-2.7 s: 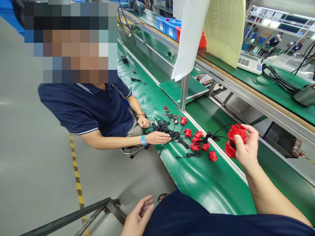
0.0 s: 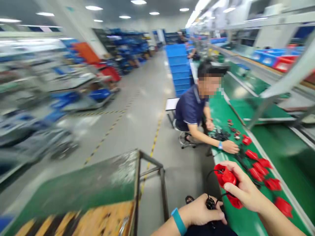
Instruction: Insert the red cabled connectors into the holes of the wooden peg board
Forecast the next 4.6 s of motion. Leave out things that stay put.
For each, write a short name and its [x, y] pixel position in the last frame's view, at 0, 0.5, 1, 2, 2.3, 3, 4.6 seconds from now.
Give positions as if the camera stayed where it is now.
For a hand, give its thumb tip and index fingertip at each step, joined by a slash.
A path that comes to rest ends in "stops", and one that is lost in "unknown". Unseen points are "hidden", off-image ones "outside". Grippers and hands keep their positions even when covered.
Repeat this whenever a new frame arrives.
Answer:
red connector with black cable: [225, 175] outside outside hidden hidden outside outside
red connector with black cable: [235, 199] outside hidden hidden hidden hidden hidden
left hand: [226, 219]/[219, 222] outside unknown
right hand: [223, 183]/[219, 166] outside outside unknown

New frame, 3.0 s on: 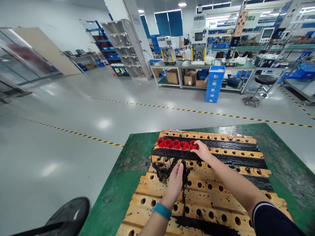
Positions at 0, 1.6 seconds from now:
left hand: [184, 163]/[185, 163] [184, 181]/[181, 178]
right hand: [192, 150]/[194, 145] [184, 140]/[186, 139]

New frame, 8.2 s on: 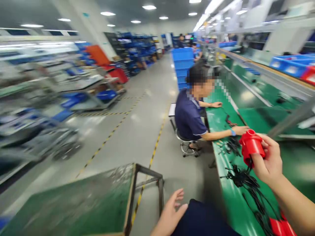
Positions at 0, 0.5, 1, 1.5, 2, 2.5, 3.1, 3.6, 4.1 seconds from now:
red connector with black cable: [252, 146] outside hidden outside outside outside stops
left hand: [190, 203]/[186, 189] outside/[124, 221] outside outside outside outside outside outside outside
right hand: [241, 153]/[246, 136] outside/[34, 228] unknown

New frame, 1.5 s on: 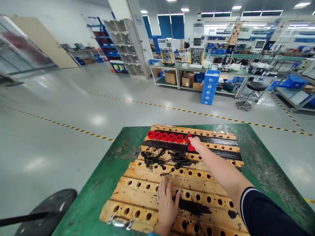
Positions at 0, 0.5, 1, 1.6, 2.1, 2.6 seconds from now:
red connector with black cable: [191, 147] [194, 146] [195, 141] [196, 141] [195, 140] hidden
right hand: [188, 138]/[190, 140] [186, 138]/[191, 140] [190, 135]/[193, 137] [195, 132]/[195, 136] [197, 132]/[196, 136] [188, 138]/[187, 138]

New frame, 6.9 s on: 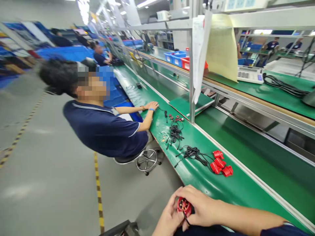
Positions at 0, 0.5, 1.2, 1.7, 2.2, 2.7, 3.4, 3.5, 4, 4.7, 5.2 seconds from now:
red connector with black cable: [184, 206] outside outside hidden hidden hidden hidden hidden hidden hidden hidden
right hand: [185, 225]/[175, 196] [179, 209]/[182, 214] outside unknown

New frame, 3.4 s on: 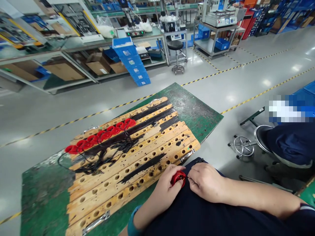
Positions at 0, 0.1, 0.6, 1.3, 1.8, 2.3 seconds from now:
red connector with black cable: [179, 178] [180, 178] [181, 178] [180, 180] [178, 179] [171, 193]
left hand: [181, 180]/[185, 172] [182, 178]/[186, 174] [183, 176]/[188, 174] [181, 178]/[186, 176] [179, 178]/[183, 175] [173, 196]/[178, 186]
right hand: [191, 179]/[192, 183] [189, 179]/[192, 182] [188, 176]/[190, 181] [186, 176]/[188, 182] [184, 173]/[187, 181] [177, 193]/[171, 196]

